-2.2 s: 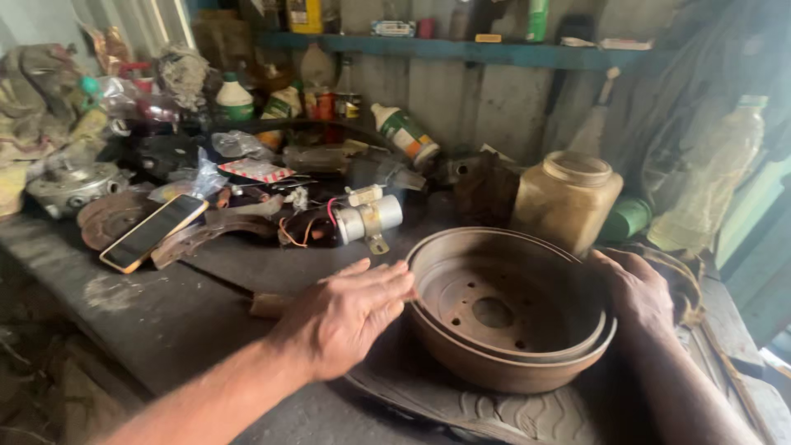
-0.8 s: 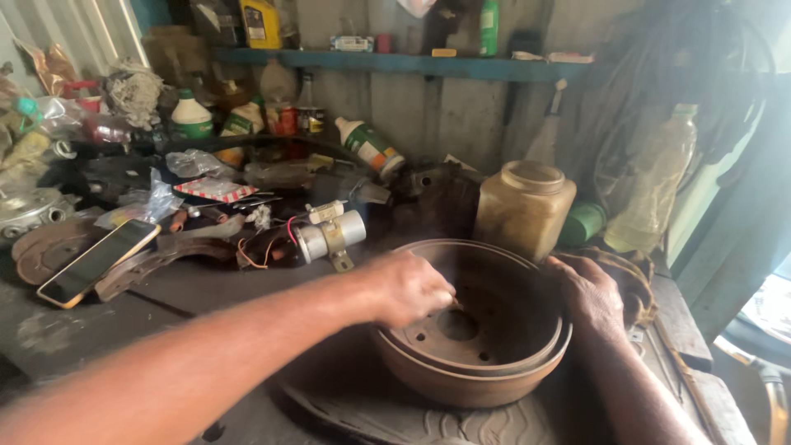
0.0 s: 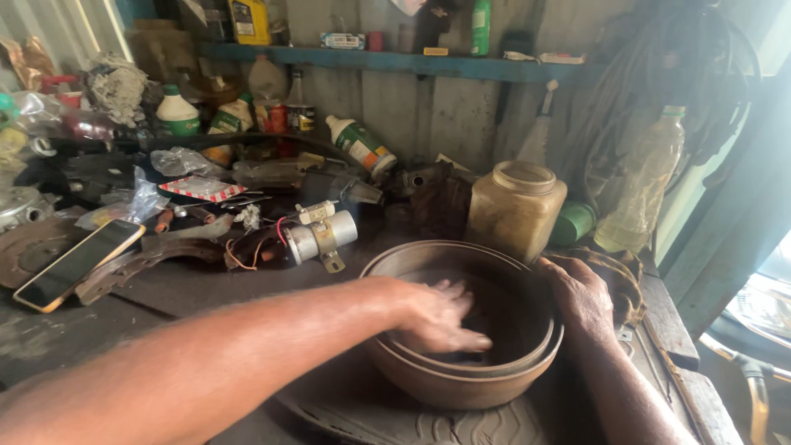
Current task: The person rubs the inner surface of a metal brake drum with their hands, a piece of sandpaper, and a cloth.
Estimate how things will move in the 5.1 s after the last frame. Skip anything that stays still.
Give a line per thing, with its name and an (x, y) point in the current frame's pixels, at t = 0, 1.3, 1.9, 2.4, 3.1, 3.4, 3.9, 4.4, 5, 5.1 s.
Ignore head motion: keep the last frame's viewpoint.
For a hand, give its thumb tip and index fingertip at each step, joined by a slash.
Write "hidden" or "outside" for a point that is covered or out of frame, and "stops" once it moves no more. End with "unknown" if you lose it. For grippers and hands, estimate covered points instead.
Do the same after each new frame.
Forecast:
rusty metal brake drum: (461, 321) (461, 321) (460, 327) (458, 325) (450, 323) (454, 323) (468, 325) (463, 325) (425, 316) (426, 322)
left hand: (489, 343)/(467, 293) (444, 331)/(450, 305) (448, 346)/(432, 320) (458, 363)/(432, 366) (454, 358)/(438, 374) (496, 354)/(483, 356) (494, 368)/(467, 361) (437, 272)/(451, 230) (357, 345)/(353, 311) (335, 353)/(328, 306)
right hand: (543, 263)/(547, 264) (546, 263)/(549, 261) (501, 280)/(510, 256) (500, 272)/(510, 252) (499, 267)/(503, 254) (507, 263)/(505, 252) (516, 266)/(511, 253) (515, 277)/(508, 260) (525, 259)/(505, 258) (514, 267)/(501, 261)

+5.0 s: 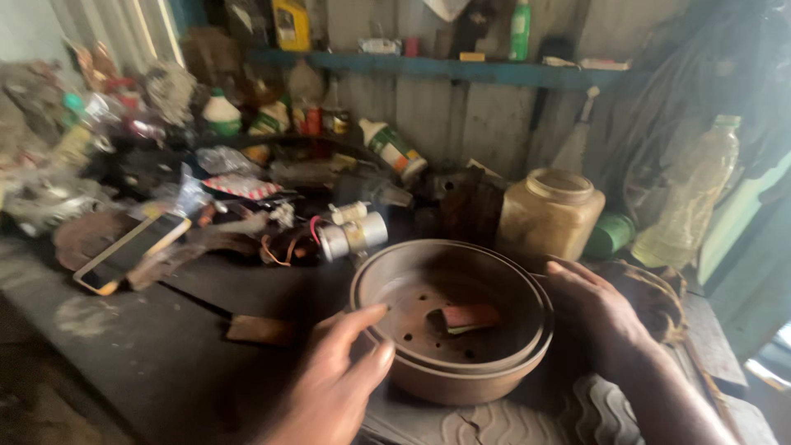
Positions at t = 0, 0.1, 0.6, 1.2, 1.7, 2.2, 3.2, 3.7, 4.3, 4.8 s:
rusty metal brake drum: (451, 321) (451, 327) (457, 326) (451, 326) (450, 326) (454, 331) (462, 338) (458, 334) (456, 335) (446, 328)
folded red sandpaper: (470, 318) (470, 318) (475, 311) hidden hidden hidden hidden hidden hidden (441, 321)
left hand: (384, 347)/(380, 313) (365, 354)/(358, 307) (469, 354)/(456, 330) (475, 339)/(460, 291) (488, 357)/(477, 336) (489, 362)/(475, 339) (491, 354)/(484, 349) (498, 369)/(479, 340) (450, 363)/(448, 334) (381, 280)/(386, 282)
right hand: (555, 269)/(533, 267) (543, 277)/(529, 270) (539, 275)/(536, 274) (533, 271)/(529, 273) (539, 272)/(533, 279) (544, 272)/(534, 277) (546, 271)/(534, 271) (548, 267)/(536, 266) (534, 272)/(532, 269) (513, 288)/(506, 293)

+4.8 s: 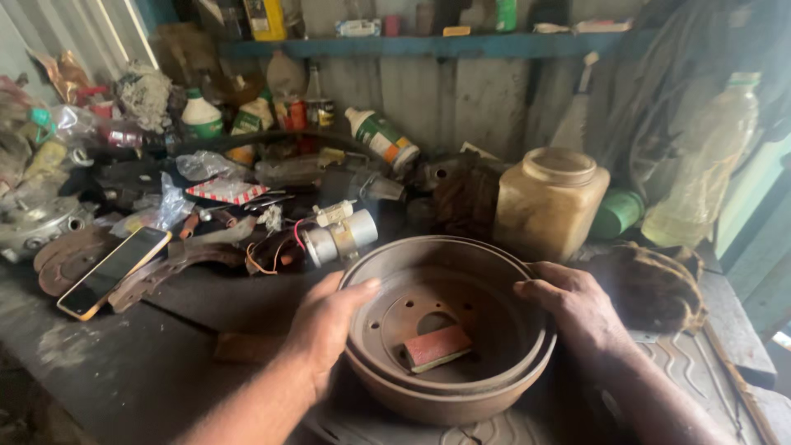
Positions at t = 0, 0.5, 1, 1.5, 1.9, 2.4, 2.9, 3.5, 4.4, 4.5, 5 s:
rusty metal brake drum: (446, 329) (435, 282) (425, 287) (435, 282) (441, 282) (433, 283) (411, 291) (443, 294) (472, 287) (473, 295) (479, 294)
folded red sandpaper: (438, 347) (438, 347) (438, 347) (438, 347) (424, 321) (447, 299) (475, 273) (475, 285) (456, 250) (476, 260) (432, 280)
left hand: (370, 280)/(380, 280) (324, 187)/(365, 188) (316, 204)/(371, 202) (379, 213)/(436, 221) (380, 208)/(439, 221) (349, 177)/(405, 204) (348, 183)/(381, 195) (362, 205)/(404, 183) (404, 203)/(437, 209) (412, 202)/(444, 214) (422, 202)/(448, 214)
right hand: (521, 282)/(514, 287) (531, 255)/(522, 238) (521, 257)/(506, 238) (521, 256)/(527, 226) (437, 352)/(437, 334) (439, 329)/(433, 311) (505, 251)/(492, 245) (486, 258)/(483, 249) (505, 258)/(499, 245) (521, 275)/(523, 258) (493, 301)/(480, 281)

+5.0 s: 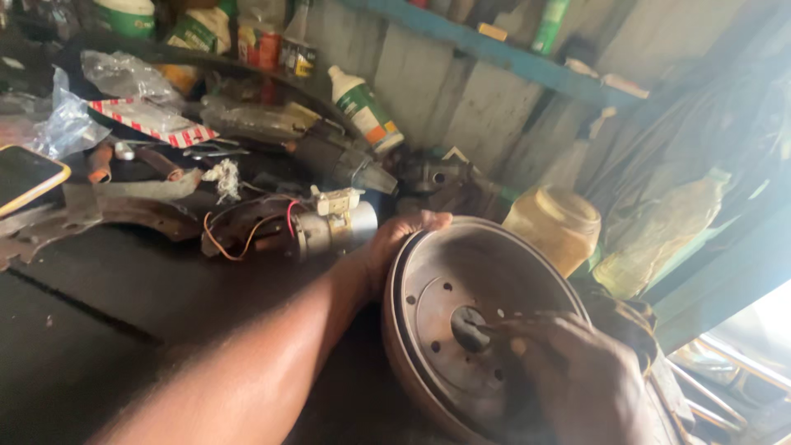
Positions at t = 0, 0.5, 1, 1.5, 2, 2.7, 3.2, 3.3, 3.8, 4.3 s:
rusty metal brake drum: (487, 331) (489, 337) (496, 344) (482, 332) (485, 343) (497, 347) (493, 344) (497, 350) (494, 347) (491, 346)
folded red sandpaper: (487, 329) (439, 324) (445, 319) (440, 288) (442, 314) (447, 297) (432, 289) (422, 318) (424, 303) (511, 336)
left hand: (443, 216)/(462, 234) (435, 229)/(456, 233) (433, 225)/(456, 244) (434, 229)/(458, 245) (438, 230)/(464, 245) (442, 236)/(464, 253) (444, 240)/(463, 257) (444, 237)/(462, 255) (444, 237)/(461, 255) (444, 244)/(466, 258)
right hand: (520, 350)/(508, 324) (458, 360)/(431, 332) (490, 370)/(439, 343) (490, 338)/(441, 284) (503, 357)/(453, 323) (487, 354)/(436, 304) (474, 338)/(432, 292) (457, 368)/(415, 333) (463, 341)/(427, 309) (523, 364)/(500, 328)

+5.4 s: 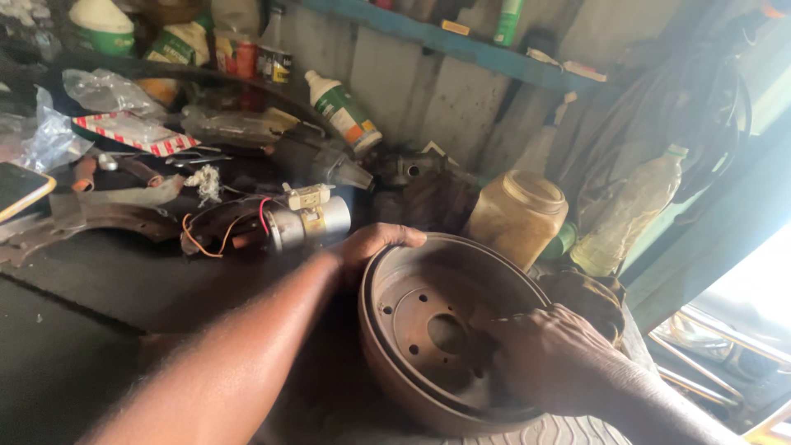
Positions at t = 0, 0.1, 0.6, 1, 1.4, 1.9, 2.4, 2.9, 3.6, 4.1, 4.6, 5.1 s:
rusty metal brake drum: (461, 334) (472, 340) (472, 342) (465, 343) (469, 345) (470, 348) (466, 341) (447, 283) (446, 282) (504, 300) (508, 311) (534, 320)
folded red sandpaper: (480, 331) (478, 325) (390, 327) (445, 306) (495, 340) hidden hidden hidden (671, 408) stops
dirty brown cloth: (586, 303) (586, 303) (586, 303) (586, 303) (586, 303) (586, 303) (586, 303) (586, 303) (610, 306) (497, 315) (523, 312) (552, 384)
left hand: (417, 239)/(439, 253) (418, 239)/(438, 254) (421, 243)/(439, 255) (421, 239)/(438, 254) (422, 244)/(441, 254) (425, 244)/(443, 252) (425, 245)/(448, 253) (427, 168)/(448, 162) (411, 153)/(419, 164) (527, 178)/(535, 176) (532, 187)/(536, 180) (578, 212)/(592, 190)
right hand: (508, 365)/(483, 322) (483, 364)/(474, 302) (425, 378)/(393, 343) (438, 333)/(430, 298) (499, 378)/(504, 342) (571, 307)/(555, 294) (559, 345)/(568, 364) (543, 277)/(544, 290) (595, 336)/(624, 294) (549, 260)/(533, 230) (549, 292)/(553, 285) (455, 311)/(456, 287)

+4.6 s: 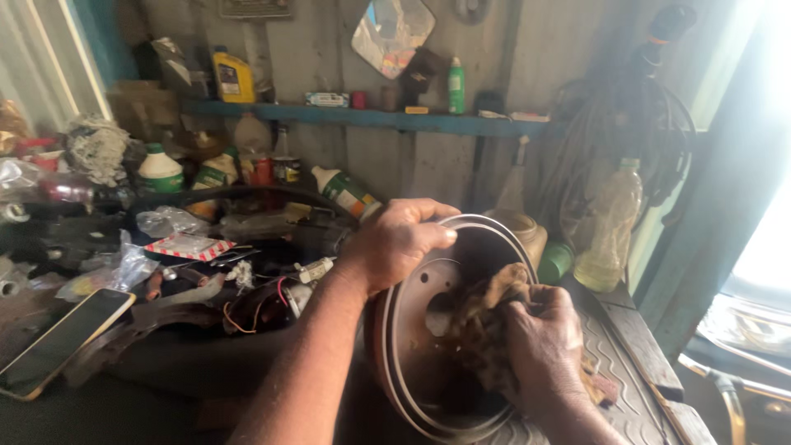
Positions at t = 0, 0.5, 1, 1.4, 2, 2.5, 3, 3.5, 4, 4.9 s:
rusty metal brake drum: (455, 329) (467, 331) (476, 334) (478, 329) (492, 325) (494, 329) (495, 330) (492, 329) (490, 323) (484, 330)
dirty brown cloth: (494, 331) (495, 381) (527, 388) (509, 387) (494, 354) (487, 372) (464, 389) (513, 269) (524, 325) (447, 338)
left hand: (445, 233)/(460, 225) (473, 245)/(495, 225) (486, 245)/(504, 226) (491, 236)/(510, 224) (515, 239)/(523, 226) (524, 236)/(533, 227) (529, 241)/(537, 229) (526, 230)/(526, 230) (524, 240)/(528, 224) (511, 243)/(518, 230)
right hand: (511, 310)/(518, 304) (415, 336)/(413, 317) (458, 311)/(462, 295) (432, 329)/(430, 292) (522, 317)/(498, 281) (519, 382)/(498, 326) (482, 413)/(476, 390) (506, 261)/(490, 259) (530, 339)/(514, 293) (468, 351)/(449, 291)

